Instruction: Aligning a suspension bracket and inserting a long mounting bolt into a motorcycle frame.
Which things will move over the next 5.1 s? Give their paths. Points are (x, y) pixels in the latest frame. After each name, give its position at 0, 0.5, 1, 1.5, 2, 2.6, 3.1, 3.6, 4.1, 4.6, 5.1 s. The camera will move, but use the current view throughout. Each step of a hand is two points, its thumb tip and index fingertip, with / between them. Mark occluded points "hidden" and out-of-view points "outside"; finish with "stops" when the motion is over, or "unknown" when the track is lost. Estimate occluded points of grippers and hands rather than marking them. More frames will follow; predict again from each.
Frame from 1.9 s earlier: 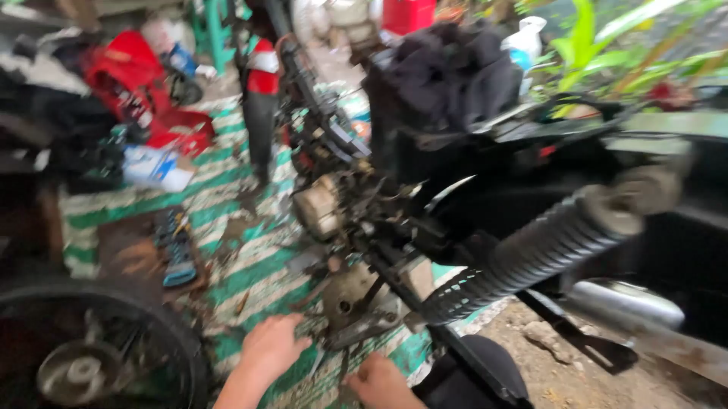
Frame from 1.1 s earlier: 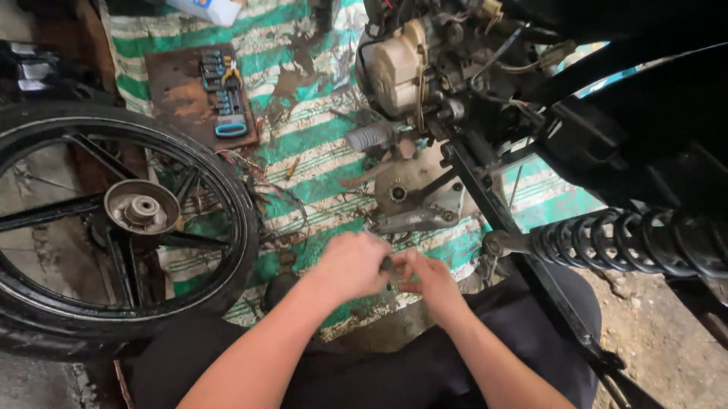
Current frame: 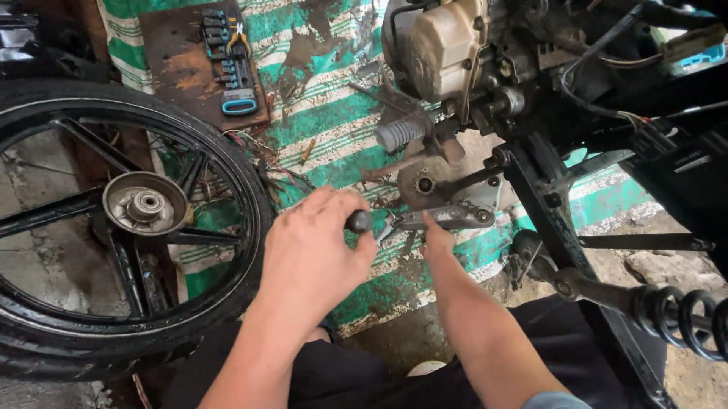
silver footpeg bracket: (441, 217) (439, 221) (438, 221) (441, 220) (448, 273) (446, 337) (497, 364) (585, 383) (602, 403) outside outside
long mounting bolt: (358, 223) (360, 225) (359, 228) (361, 226) (344, 208) (294, 210) (313, 222) (331, 219) (365, 231) (380, 221) (400, 219)
left hand: (361, 236)/(361, 213) (359, 236)/(364, 211) (361, 239)/(358, 218) (363, 236)/(361, 217) (346, 224)/(347, 202) (308, 221)/(297, 204) (316, 232)/(313, 217) (284, 217)/(265, 188) (263, 223)/(258, 188) (279, 211)/(274, 179) (311, 219)/(308, 192)
right hand: (428, 212)/(432, 231) (431, 207)/(434, 227) (436, 208)/(433, 224) (441, 207)/(452, 212) (446, 247)/(455, 245) (426, 248)/(413, 239) (489, 296)/(462, 287) (574, 344)/(514, 285) (562, 349)/(507, 289) (556, 361)/(495, 304) (546, 346)/(501, 287)

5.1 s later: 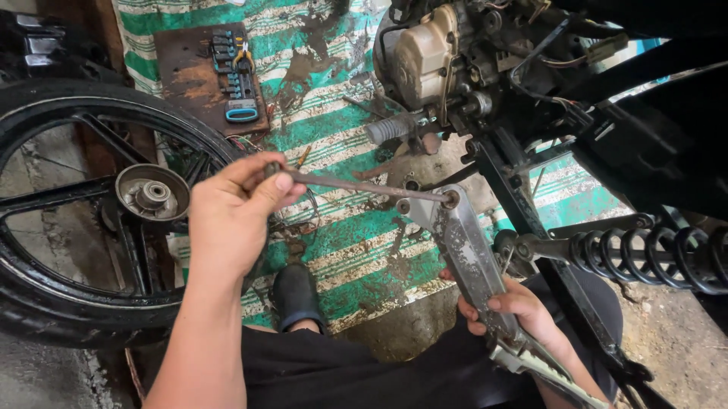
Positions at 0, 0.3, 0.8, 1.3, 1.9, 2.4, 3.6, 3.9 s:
long mounting bolt: (359, 186) (365, 197) (363, 204) (363, 200) (369, 195) (367, 184) (327, 176) (345, 191)
left hand: (284, 182)/(283, 161) (287, 202)/(287, 213) (290, 192)/(284, 235) (297, 197)/(295, 200) (273, 175)/(268, 204) (289, 179)/(283, 179) (231, 180)/(231, 163) (256, 188)/(257, 175)
right hand: (492, 306)/(457, 260) (491, 296)/(460, 264) (487, 300)/(450, 267) (482, 303)/(446, 270) (473, 308)/(461, 282) (471, 299)/(447, 259) (494, 304)/(452, 266) (485, 301)/(444, 268)

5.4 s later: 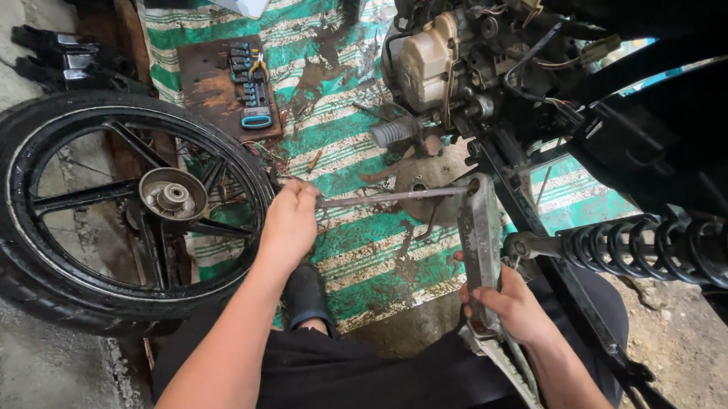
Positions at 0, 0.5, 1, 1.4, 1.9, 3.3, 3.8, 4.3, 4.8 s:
silver footpeg bracket: (481, 252) (461, 262) (463, 257) (452, 263) (404, 257) (365, 274) (345, 270) (371, 259) (385, 253)
long mounting bolt: (384, 198) (372, 198) (371, 194) (416, 198) (434, 183) (387, 189) (362, 177) (312, 205) (282, 208)
left hand: (307, 192)/(316, 197) (304, 183)/(319, 171) (297, 178)/(315, 162) (330, 191)/(347, 189) (340, 180)/(335, 167) (311, 173)/(310, 181) (298, 222)/(289, 215) (273, 220)/(271, 209) (229, 208)/(230, 208)
right hand: (480, 297)/(456, 257) (463, 313)/(437, 269) (462, 313)/(438, 265) (453, 324)/(430, 276) (406, 318)/(392, 294) (384, 349)/(349, 298) (355, 326)/(336, 295) (389, 287)/(361, 262) (399, 269)/(379, 258)

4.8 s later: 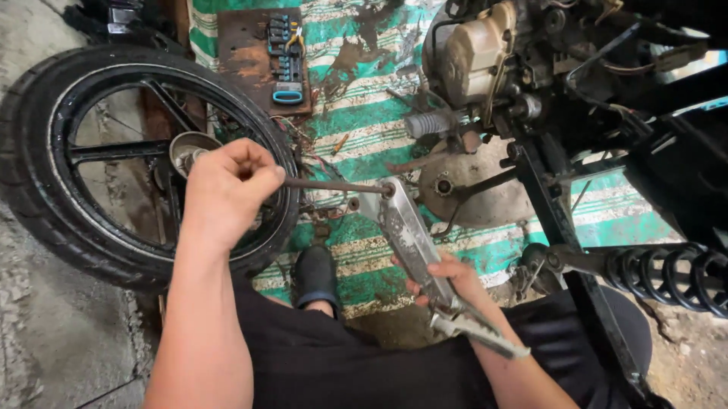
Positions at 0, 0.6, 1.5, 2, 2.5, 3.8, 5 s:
silver footpeg bracket: (414, 245) (428, 256) (499, 223) (488, 225) (496, 222) (458, 277) (389, 190)
long mounting bolt: (324, 185) (289, 180) (328, 177) (325, 179) (325, 180) (321, 182) (305, 181)
left hand: (274, 178)/(274, 178) (300, 181)/(291, 180) (338, 178)/(327, 178) (338, 181)/(325, 182) (337, 183)/(326, 181) (319, 185)/(321, 182) (303, 166)/(315, 156)
right hand: (427, 263)/(406, 250) (415, 273)/(419, 259) (468, 240)/(497, 227) (460, 246)/(479, 233) (463, 239)/(489, 227) (477, 294)/(445, 276) (402, 261)/(393, 212)

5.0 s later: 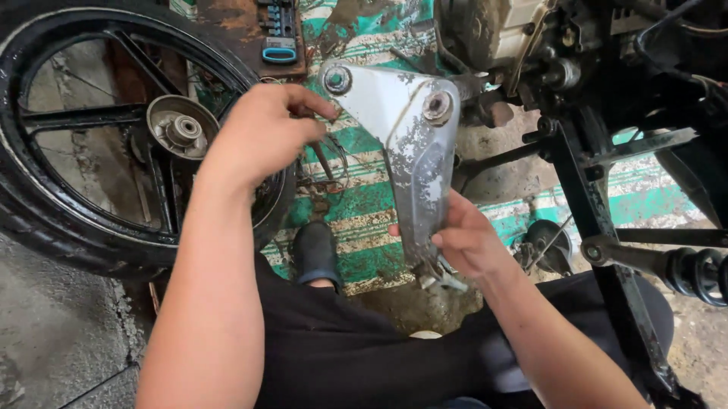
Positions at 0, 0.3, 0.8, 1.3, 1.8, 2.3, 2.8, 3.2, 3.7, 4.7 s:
silver footpeg bracket: (416, 165) (420, 163) (405, 164) (385, 136) (378, 137) (378, 136) (372, 152) (380, 158) (390, 156) (394, 163)
long mounting bolt: (318, 153) (332, 150) (349, 145) hidden hidden hidden hidden hidden hidden (346, 144)
small metal washer: hidden hidden hidden hidden hidden hidden (456, 206) (464, 174) (422, 137) (419, 139)
left hand: (316, 136)/(329, 123) (314, 107)/(327, 106) (367, 105)/(349, 116) (366, 140)/(348, 118) (355, 142)/(335, 128) (360, 140)/(338, 125) (359, 129)/(329, 123) (365, 134)/(345, 132) (366, 119)/(344, 135) (350, 94)/(342, 119)
right hand: (430, 247)/(420, 191) (427, 241)/(422, 193) (418, 237)/(397, 185) (469, 219)/(471, 220) (471, 252)/(474, 249) (448, 246)/(453, 244) (473, 203)/(466, 197) (466, 186)/(471, 176) (427, 147)/(426, 145) (424, 136)/(422, 131)

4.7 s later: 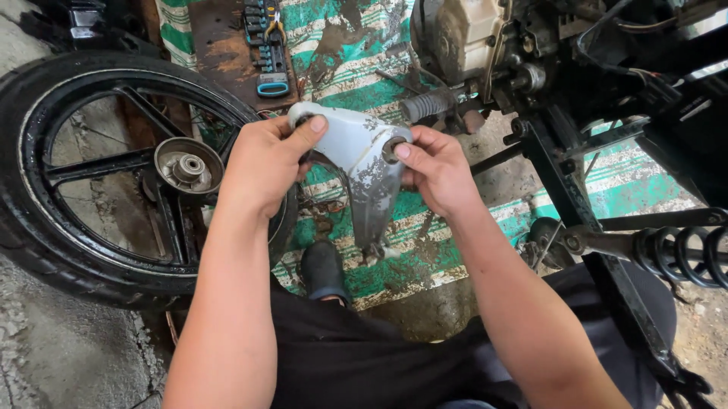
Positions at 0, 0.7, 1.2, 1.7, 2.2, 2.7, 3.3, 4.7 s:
silver footpeg bracket: (371, 174) (390, 194) (395, 211) (394, 215) (395, 214) (395, 215) (393, 214) (414, 209)
long mounting bolt: (323, 161) (313, 170) (327, 148) (366, 152) (365, 156) (371, 158) (384, 161) (407, 179)
small metal washer: (394, 149) (413, 161) (419, 173) (421, 176) (422, 175) (421, 176) (421, 176) (441, 176)
left hand: (320, 116)/(317, 139) (321, 158)/(308, 136) (298, 141)/(279, 112) (333, 140)/(315, 117) (333, 143)/(316, 121) (343, 147)/(326, 125) (360, 149)/(345, 133) (395, 192)/(383, 185)
right hand: (397, 146)/(396, 141) (417, 162)/(413, 160) (427, 179)/(418, 176) (430, 181)/(418, 183) (433, 179)/(420, 183) (431, 180)/(418, 183) (431, 181)/(419, 182) (451, 181)/(445, 182)

